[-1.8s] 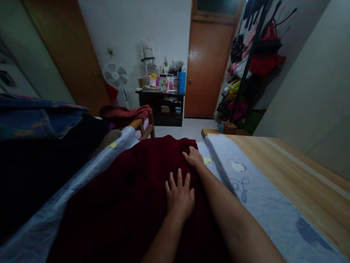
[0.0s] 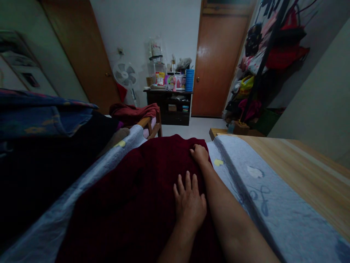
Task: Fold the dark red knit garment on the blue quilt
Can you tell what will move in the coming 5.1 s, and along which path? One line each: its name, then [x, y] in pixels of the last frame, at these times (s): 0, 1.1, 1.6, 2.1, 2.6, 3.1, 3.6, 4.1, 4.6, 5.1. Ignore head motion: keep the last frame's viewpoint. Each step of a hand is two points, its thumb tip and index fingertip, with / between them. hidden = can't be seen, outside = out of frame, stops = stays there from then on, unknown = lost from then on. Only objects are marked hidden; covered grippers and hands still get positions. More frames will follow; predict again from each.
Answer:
right hand: [191, 149]/[193, 148] [193, 143]/[192, 145] [193, 148]/[192, 140] [197, 145]/[196, 140] [192, 148]/[197, 141] [191, 151]/[193, 144] [190, 150]/[196, 142] [190, 150]/[199, 141] [190, 150]/[200, 142] [191, 148]/[192, 144]

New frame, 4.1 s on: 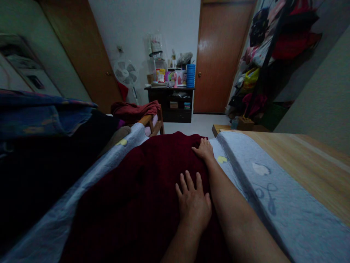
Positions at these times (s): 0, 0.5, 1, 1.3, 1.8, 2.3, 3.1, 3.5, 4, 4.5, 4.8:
right hand: [193, 147]/[202, 138] [192, 147]/[202, 139] [194, 145]/[194, 141] [192, 148]/[193, 140] [191, 149]/[195, 141] [192, 148]/[203, 138] [193, 148]/[190, 147] [191, 144]/[188, 141] [190, 149]/[187, 150] [196, 142]/[196, 135] [192, 150]/[196, 139]

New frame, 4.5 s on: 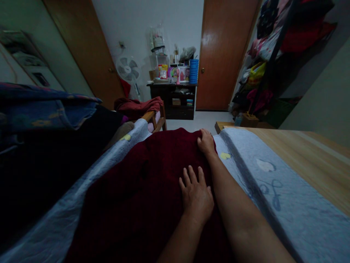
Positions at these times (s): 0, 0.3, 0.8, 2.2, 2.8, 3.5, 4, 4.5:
dark red knit garment: [161, 194] [161, 195] [162, 195] [162, 195] [163, 195] [162, 201] [162, 198] [160, 201]
right hand: [199, 138]/[199, 131] [195, 146]/[199, 135] [196, 143]/[201, 137] [196, 142]/[204, 134] [200, 147]/[203, 140] [206, 163]/[210, 157] [202, 155]/[209, 150] [204, 161]/[204, 152]

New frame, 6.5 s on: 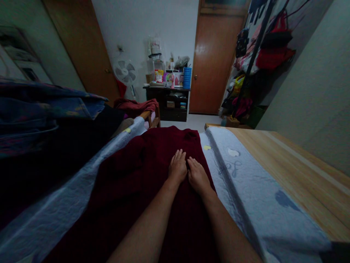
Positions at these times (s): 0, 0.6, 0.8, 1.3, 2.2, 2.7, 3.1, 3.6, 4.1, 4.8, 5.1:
left hand: [184, 161]/[185, 153] [187, 163]/[185, 154] [186, 160]/[185, 154] [185, 152]/[184, 152] [188, 153]/[186, 144] [188, 151]/[189, 149] [189, 148]/[190, 145] [189, 148]/[188, 143] [186, 152]/[187, 149] [185, 162]/[185, 155] [183, 164]/[185, 163]

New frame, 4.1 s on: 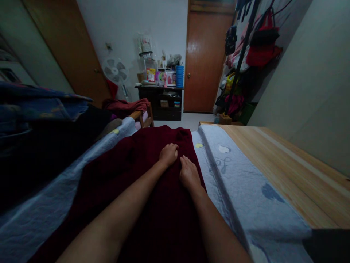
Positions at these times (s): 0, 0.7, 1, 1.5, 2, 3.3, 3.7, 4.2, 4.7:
dark red knit garment: [147, 183] [144, 187] [144, 188] [145, 189] [143, 192] [137, 200] [136, 202] [133, 205] [131, 210]
left hand: [176, 151]/[178, 148] [175, 161]/[176, 154] [173, 163]/[175, 162] [178, 180]/[174, 167] [178, 183]/[175, 167] [178, 183]/[177, 169] [177, 183]/[177, 169] [177, 183]/[177, 169] [174, 200]/[178, 187]
right hand: [184, 169]/[181, 158] [183, 168]/[181, 158] [184, 169]/[182, 158] [184, 169]/[182, 158] [187, 167]/[185, 159] [180, 180]/[182, 168] [179, 193]/[181, 178] [179, 223]/[179, 201] [181, 227]/[180, 205]

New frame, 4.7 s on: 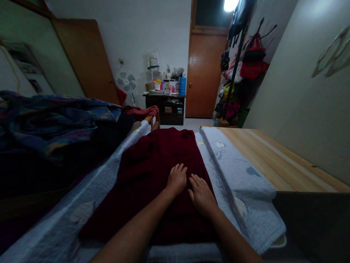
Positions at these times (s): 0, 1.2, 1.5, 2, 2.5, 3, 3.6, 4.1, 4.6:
left hand: [185, 175]/[187, 168] [194, 192]/[190, 176] [193, 192]/[190, 176] [190, 191]/[191, 179] [194, 203]/[192, 186] [193, 203]/[194, 192] [197, 231]/[196, 196] [191, 227]/[194, 196] [191, 224]/[192, 200]
right hand: [191, 190]/[189, 178] [196, 183]/[197, 172] [197, 190]/[197, 178] [197, 199]/[197, 185] [202, 200]/[197, 189] [201, 208]/[198, 193] [208, 209]/[200, 199] [207, 200]/[199, 193] [204, 202]/[196, 189]

